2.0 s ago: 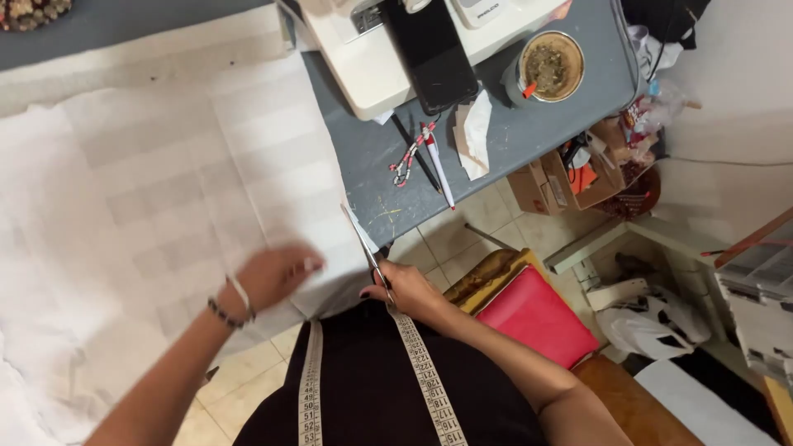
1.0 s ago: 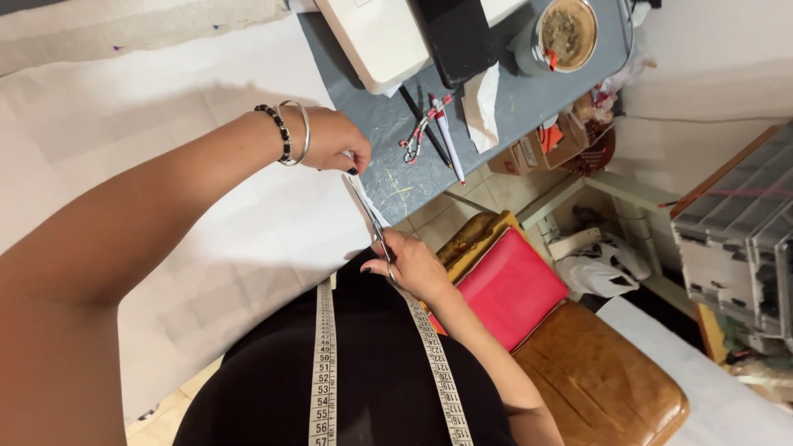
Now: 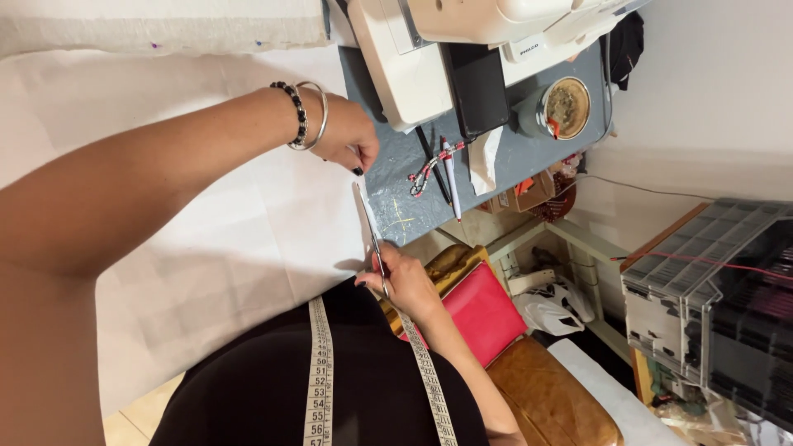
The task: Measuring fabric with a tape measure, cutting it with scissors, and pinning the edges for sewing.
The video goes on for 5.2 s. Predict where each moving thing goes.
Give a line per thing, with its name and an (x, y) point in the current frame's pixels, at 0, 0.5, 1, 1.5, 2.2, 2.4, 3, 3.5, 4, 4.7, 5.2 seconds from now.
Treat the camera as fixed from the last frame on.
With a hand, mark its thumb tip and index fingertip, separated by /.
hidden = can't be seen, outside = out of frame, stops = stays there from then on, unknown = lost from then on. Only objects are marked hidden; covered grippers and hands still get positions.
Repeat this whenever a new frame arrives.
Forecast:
large silver scissors: (375, 244) (373, 241) (369, 230) (363, 224) (357, 206) (357, 203) (350, 197) (353, 193) (348, 190) stops
large white striped fabric: (192, 223) (189, 223) (179, 214) (175, 211) (167, 208) (168, 208) (164, 210) (163, 205) (163, 205) (165, 199) (164, 206)
thin white fabric trimming: (368, 204) (365, 196) (362, 194) (355, 187) (351, 176) (351, 174) (343, 163) (340, 150) (338, 150) stops
left hand: (357, 166)/(357, 172) (348, 146)/(347, 152) (344, 147)/(344, 153) (338, 134)/(340, 137) (330, 118)/(329, 126) (326, 115)/(328, 126) (324, 111)/(324, 119) (320, 112)/(317, 114) (319, 112)/(316, 111) (320, 113)/(319, 114) (320, 113)/(323, 114)
right hand: (356, 279)/(379, 269) (357, 275)/(376, 269) (346, 263)/(369, 256) (340, 262)/(363, 251) (336, 246)/(361, 234) (336, 240)/(362, 231) (330, 236)/(355, 226) (332, 231)/(357, 225) (327, 228)/(356, 217) stops

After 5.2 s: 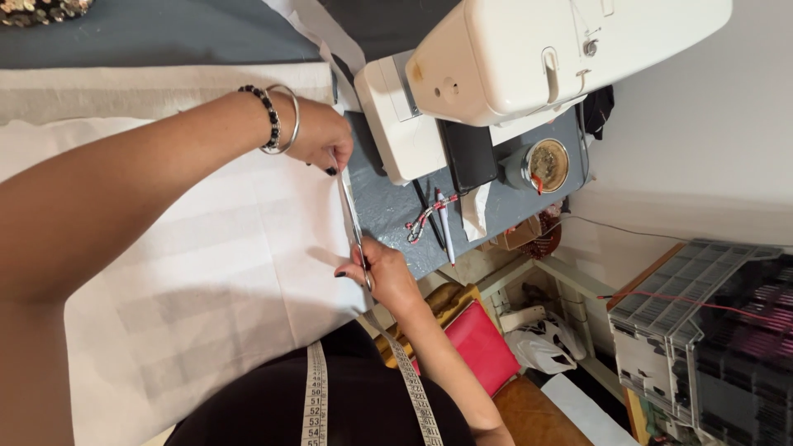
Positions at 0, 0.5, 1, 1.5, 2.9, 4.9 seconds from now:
large silver scissors: (357, 235) (357, 231) (409, 250) (380, 253) (579, 282) (559, 171)
large white striped fabric: (180, 254) (186, 255) (170, 229) stops
thin white fabric trimming: (349, 198) (349, 191) hidden hidden (486, 311) outside
left hand: (333, 171)/(335, 171) (334, 168)/(337, 169) (348, 157)/(356, 148) (356, 254)/(353, 210) (493, 335)/(495, 330) outside
right hand: (336, 270)/(357, 264) (338, 267)/(359, 262) (384, 282)/(402, 273) (399, 285)/(404, 269) (521, 314)/(541, 305) (421, 337)/(426, 329)

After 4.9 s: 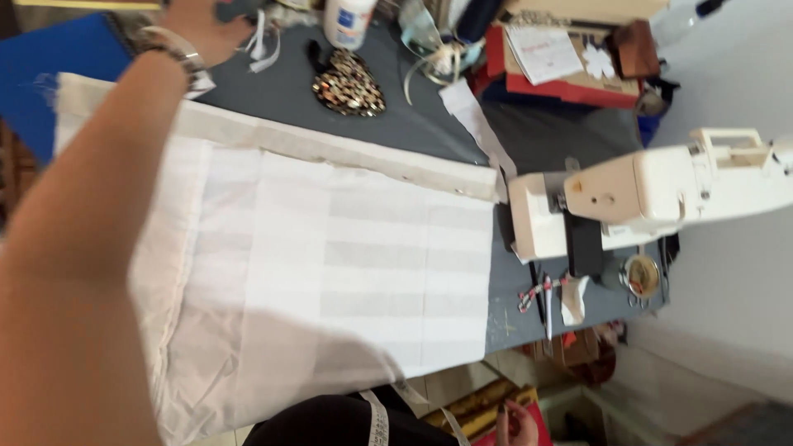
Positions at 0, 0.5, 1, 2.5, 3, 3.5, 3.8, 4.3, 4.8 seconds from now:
large white striped fabric: (291, 266) (270, 260) (251, 261) (245, 267) (253, 288) (282, 265) (300, 274) stops
black smartphone: (584, 244) (584, 244) (584, 244) (584, 244) (584, 244) (584, 244) (584, 244) (593, 248) (607, 267)
small red patterned scissors: (535, 292) (535, 292) (535, 292) (535, 292) (535, 292) (535, 292) (535, 292) (535, 292) (579, 310)
right hand: (503, 409)/(508, 404) (487, 318)/(497, 307) (475, 303)/(487, 293) (474, 328)/(477, 322) (467, 338)/(478, 318) (483, 359)/(486, 330) (540, 349)/(541, 336) (601, 283)/(588, 276) (584, 309)/(582, 302)

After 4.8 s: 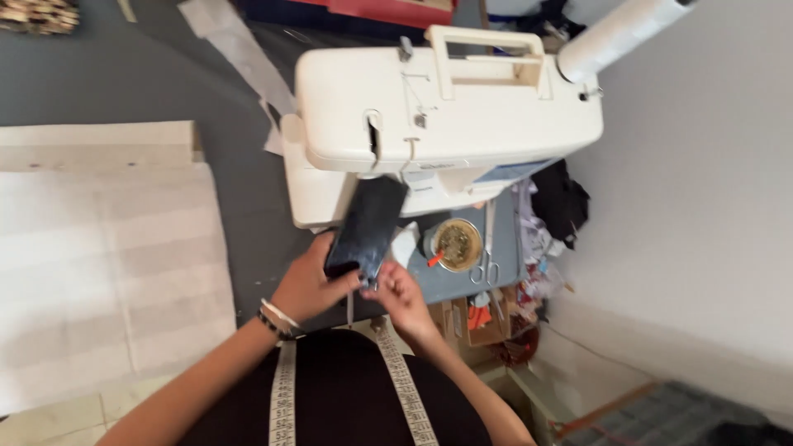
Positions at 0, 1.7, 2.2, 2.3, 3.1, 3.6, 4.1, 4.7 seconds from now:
black smartphone: (365, 228) hidden hidden hidden outside stops
small red patterned scissors: (369, 284) hidden hidden hidden outside stops
crumpled paper napkin: (404, 244) (404, 244) (404, 239) (405, 240) outside outside stops
mate cup with orange straw: (454, 244) (454, 244) (453, 245) (452, 245) (294, 261) (155, 332) (154, 407) (10, 429)
wide white fabric scrap: (242, 59) (242, 59) (242, 59) (242, 59) (242, 59) (242, 59) (242, 59) (180, 92)
left hand: (363, 273)/(342, 234) (156, 177)/(153, 146) (398, 290)/(419, 272) (402, 282)/(411, 276) (5, 75)/(14, 73) (73, 423)/(17, 203) (71, 384)/(118, 321) outside
right hand: (374, 282)/(376, 274) (439, 313)/(447, 310) (433, 275)/(487, 215) (431, 274)/(480, 214) (259, 309)/(272, 221) (77, 419)/(27, 281) (177, 181)/(149, 124) (210, 93)/(192, 73)

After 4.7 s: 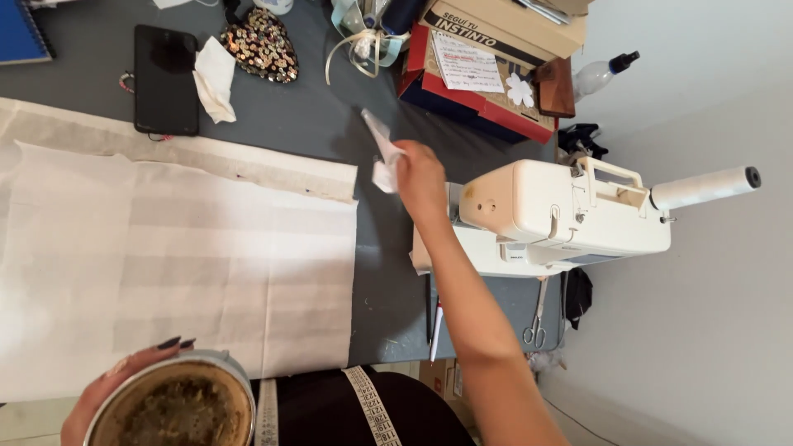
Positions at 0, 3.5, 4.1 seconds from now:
mate cup with orange straw: (174, 406) hidden (180, 430)
right hand: (406, 161)/(396, 145) (503, 396)/(505, 399) (442, 340)/(453, 332)

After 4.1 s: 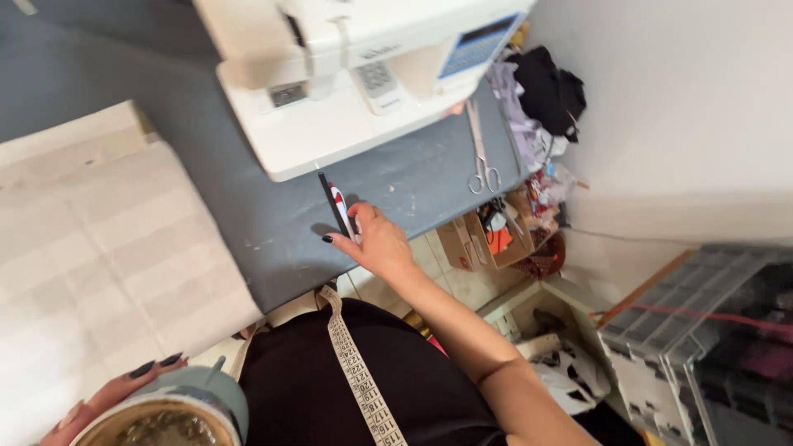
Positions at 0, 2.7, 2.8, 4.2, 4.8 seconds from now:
mate cup with orange straw: (161, 415) hidden outside (127, 433) (141, 369)
right hand: (334, 233)/(354, 217) (123, 266)/(116, 214) (166, 243)/(155, 197) (344, 325)/(316, 312) (421, 214)/(429, 217)

